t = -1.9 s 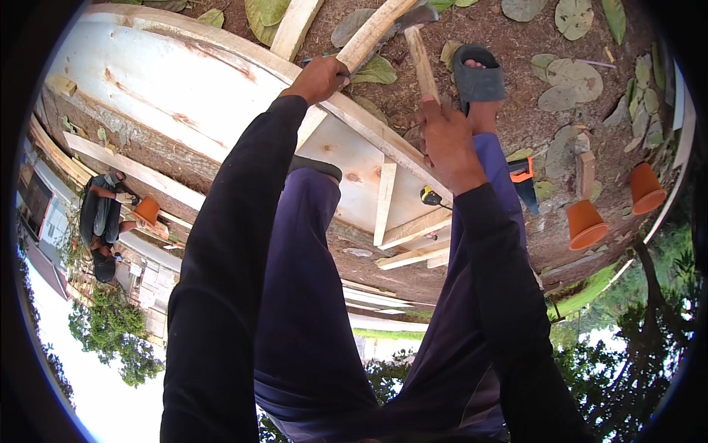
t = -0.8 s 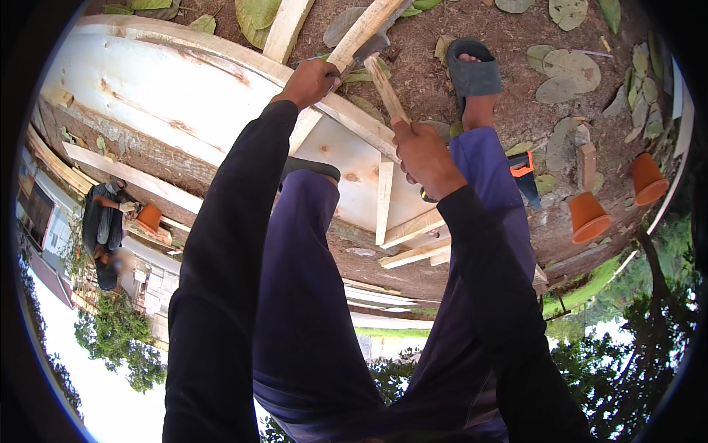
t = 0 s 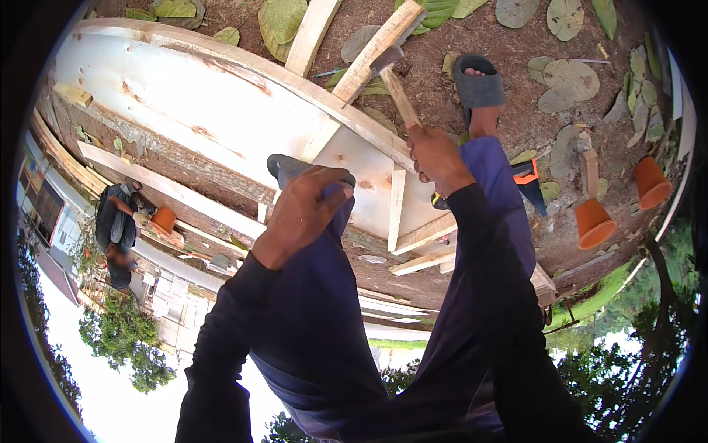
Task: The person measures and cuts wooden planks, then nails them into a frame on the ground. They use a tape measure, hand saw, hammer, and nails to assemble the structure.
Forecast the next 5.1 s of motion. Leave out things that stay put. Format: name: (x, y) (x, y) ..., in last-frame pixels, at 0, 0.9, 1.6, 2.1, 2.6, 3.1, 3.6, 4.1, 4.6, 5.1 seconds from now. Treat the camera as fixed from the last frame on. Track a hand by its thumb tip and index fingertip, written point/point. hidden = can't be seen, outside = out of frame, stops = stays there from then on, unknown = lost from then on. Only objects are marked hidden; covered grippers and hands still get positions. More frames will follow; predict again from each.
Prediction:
wooden-handled hatchet hammer: (398, 94) (463, 56) (370, 115) (415, 90) (496, 66) (508, 96) (362, 129) (402, 97) (390, 124) (657, 122)
left hand: (345, 191)/(343, 174) (369, 231)/(363, 218) (374, 214)/(366, 205) (361, 209)/(355, 196) (364, 208)/(357, 196) (369, 214)/(361, 200) (363, 214)/(355, 196) (370, 206)/(363, 194) (526, 257)/(514, 221) (604, 301)/(596, 276)
right hand: (414, 120)/(411, 144) (460, 93)/(450, 104) (428, 110)/(419, 130) (427, 116)/(419, 134) (462, 100)/(447, 116) (420, 118)/(409, 129) (383, 142)/(386, 159) (402, 134)/(392, 156) (405, 142)/(421, 162) (660, 155)/(667, 159)

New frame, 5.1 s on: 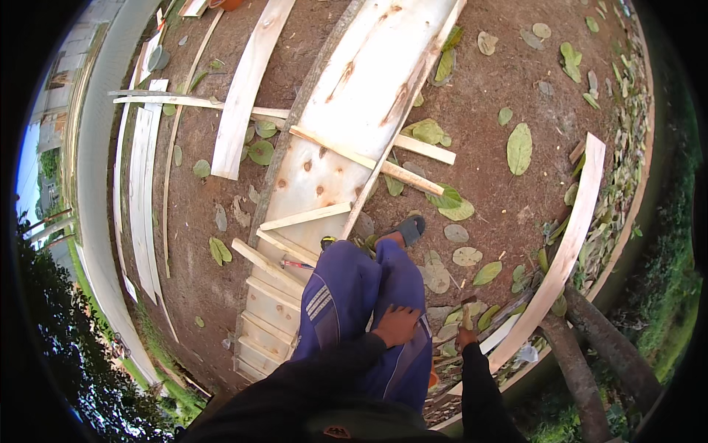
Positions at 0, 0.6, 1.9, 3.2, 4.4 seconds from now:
wooden-handled hatchet hammer: (467, 318) (484, 214) hidden hidden (439, 350)
left hand: (417, 324)/(416, 313) (368, 368)/(368, 365) (411, 355)/(413, 348) (376, 355)/(381, 354) (447, 353)/(452, 352)
right hand: (456, 331)/(459, 337) (496, 246)/(494, 239) (516, 192)/(511, 183) (427, 302)/(437, 276) (436, 239)/(452, 235)

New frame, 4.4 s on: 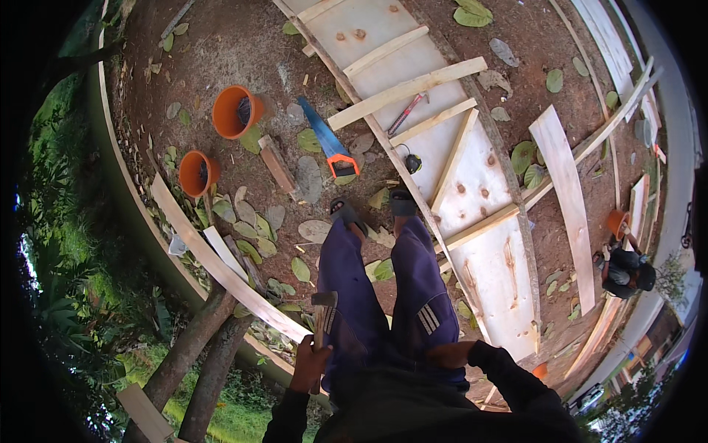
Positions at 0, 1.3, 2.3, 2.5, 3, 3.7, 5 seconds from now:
wooden-handled hatchet hammer: (321, 326) (371, 292) (427, 261) (442, 246) hidden hidden hidden
left hand: (331, 347)/(323, 342) (363, 307)/(367, 309) (337, 313)/(328, 314) (320, 297)/(318, 293) (305, 303)/(311, 310) (229, 180)/(240, 181) outside
right hand: (433, 365)/(425, 364) (369, 334)/(380, 337) (418, 297)/(434, 297) (431, 284)/(448, 287) (439, 263)/(450, 264) (372, 165)/(386, 169) (233, 96)/(226, 90)

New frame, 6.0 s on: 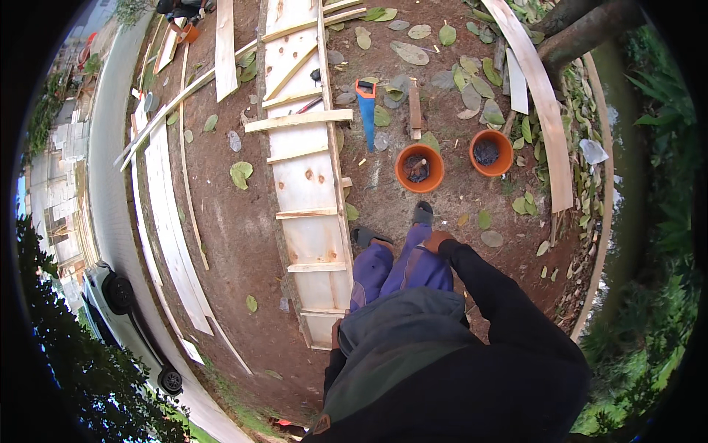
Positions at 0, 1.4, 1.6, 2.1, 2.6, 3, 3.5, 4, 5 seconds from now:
orange bucket of nails: (419, 168) (432, 174) (446, 166) (444, 159) stops
longer pale wooden plank: (299, 120) (312, 115) (311, 117) (324, 149) (316, 148) (316, 148) (316, 148) (318, 149) (329, 151)
shorter pale wooden plank: (291, 72) (291, 72) (291, 72) (291, 72) (291, 72) (291, 69) (288, 64) (319, 140) (340, 149)
left hand: (350, 320)/(353, 319) (318, 122)/(313, 105) (317, 124)/(312, 110) (349, 158)/(340, 141) (318, 114)/(314, 111) (288, 77)/(277, 75) (286, 76)/(276, 76) (312, 146)/(308, 145) (313, 157)/(313, 143)
right hand: (424, 241)/(432, 240) (439, 196)/(440, 194) (451, 190)/(454, 187) (401, 159)/(404, 154) (329, 122)/(327, 110) (318, 126)/(320, 111) (320, 126)/(322, 111) (360, 146)/(357, 138) (377, 158)/(377, 143)

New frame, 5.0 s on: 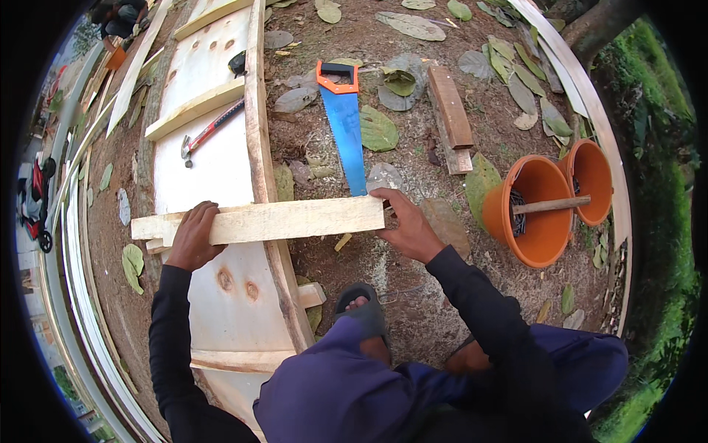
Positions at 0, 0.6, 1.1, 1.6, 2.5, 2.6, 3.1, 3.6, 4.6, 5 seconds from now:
longer pale wooden plank: (254, 228) (256, 215) (288, 206) (306, 208) (313, 208) (312, 206) (313, 205) (317, 206) (267, 223) (254, 224)
shorter pale wooden plank: (277, 219) (288, 205) (327, 198) (342, 202) (355, 202) (354, 201) (356, 200) (359, 200) (314, 211) (299, 207)
reddish-brown wood block: (450, 114) (442, 118) (402, 199) (399, 188) stops
left hand: (222, 244)/(217, 209) (216, 240)/(210, 210) (247, 229)/(243, 201) (243, 234)/(240, 198) (285, 229)/(301, 184) (283, 230)/(299, 185) (285, 227)/(302, 184) (287, 227)/(304, 184) (296, 241)/(305, 195) (333, 231)/(341, 186)
right hand: (376, 233)/(374, 195) (433, 148)/(457, 145) (417, 231)/(432, 219) (423, 206)/(415, 194) (403, 220)/(409, 199) (401, 219)/(408, 197) (400, 219)/(409, 197) (404, 217)/(414, 196) (400, 209)/(401, 202) (440, 198)/(437, 196)

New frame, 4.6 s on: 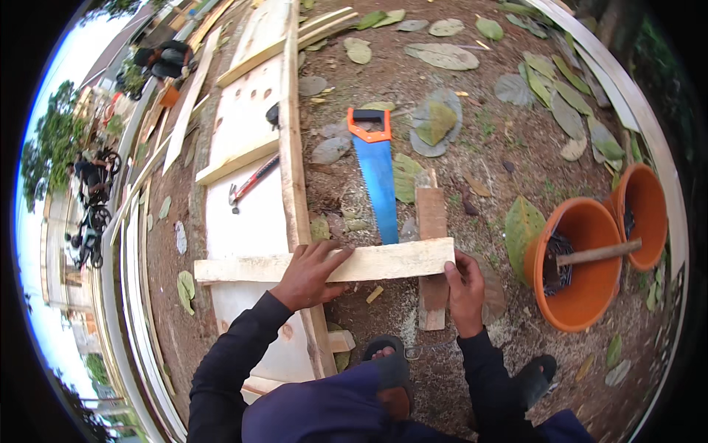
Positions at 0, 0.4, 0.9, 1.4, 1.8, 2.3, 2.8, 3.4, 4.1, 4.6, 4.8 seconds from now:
longer pale wooden plank: (315, 268) (312, 263) (319, 257) (324, 259) (324, 258) (320, 259) (304, 236) (266, 237) (425, 261) (432, 259) (435, 256)
shorter pale wooden plank: (360, 262) (350, 253) (369, 239) (352, 247) (353, 247) (351, 249) (331, 235) (261, 198) (352, 274) (360, 262) (361, 258)
left hand: (341, 287)/(351, 247) (379, 281)/(387, 240) (359, 285)/(361, 289) (325, 250)/(341, 244) (334, 249)/(351, 243) (341, 250)/(343, 244) (274, 223)/(287, 210) (261, 254)/(273, 201) (306, 294)/(331, 266) (314, 275)/(342, 252) (315, 270)/(343, 251)
right hand: (448, 265)/(452, 256) (492, 254)/(492, 250) (497, 250)/(495, 246) (499, 249)/(498, 248) (498, 249)/(496, 249) (499, 252)/(495, 253) (482, 261)/(479, 248) (412, 277)/(420, 243) (360, 296)/(357, 263) (362, 268)/(365, 246) (364, 262)/(367, 244)

